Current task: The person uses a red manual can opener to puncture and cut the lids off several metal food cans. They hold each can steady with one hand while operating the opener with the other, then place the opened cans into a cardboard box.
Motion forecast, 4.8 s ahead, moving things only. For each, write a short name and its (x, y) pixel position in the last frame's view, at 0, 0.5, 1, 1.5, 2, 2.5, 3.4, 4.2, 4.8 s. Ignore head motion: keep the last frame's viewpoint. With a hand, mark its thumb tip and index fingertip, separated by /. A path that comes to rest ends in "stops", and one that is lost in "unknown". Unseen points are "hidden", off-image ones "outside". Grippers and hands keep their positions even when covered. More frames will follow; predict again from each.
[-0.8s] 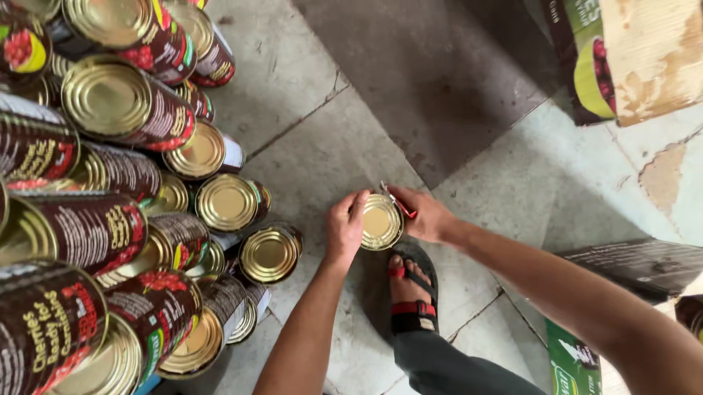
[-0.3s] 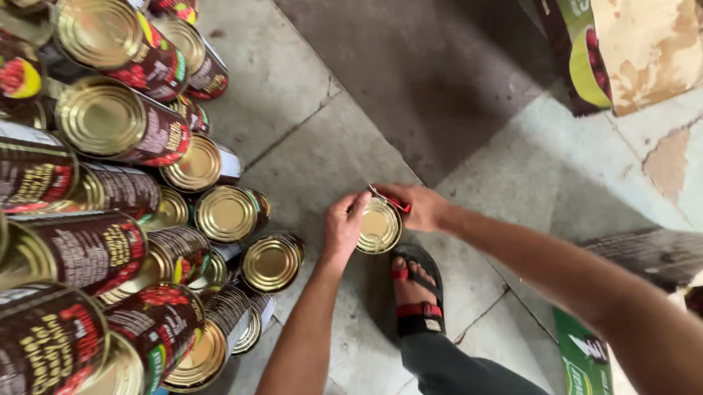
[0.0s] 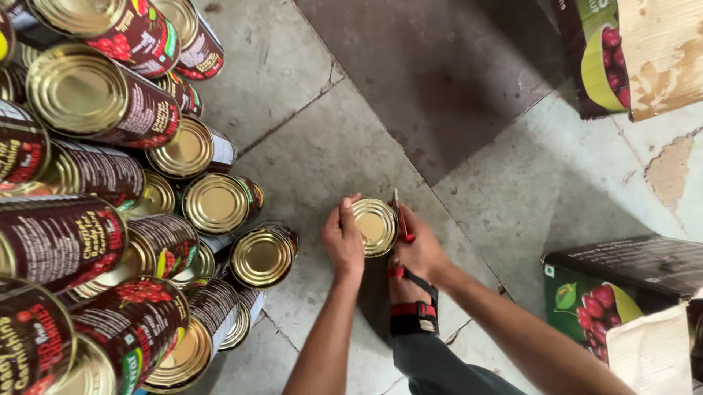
red manual can opener: (401, 221) (399, 209) (393, 198) (388, 199) (395, 209) (388, 200) (391, 215) (388, 205) (459, 185)
left hand: (347, 202)/(357, 197) (356, 194)/(366, 192) (360, 190)/(364, 192) (335, 182)/(350, 183) (343, 196)/(351, 194) (347, 193)/(353, 196) (322, 189)/(340, 190) (341, 194)/(352, 197) (386, 235)/(381, 194)
right hand: (395, 242)/(389, 205) (402, 221)/(388, 190) (395, 216)/(381, 187) (379, 219)/(371, 186) (390, 227)/(385, 192) (389, 217)/(373, 185) (389, 227)/(381, 194) (393, 219)/(373, 191) (435, 196)/(448, 160)

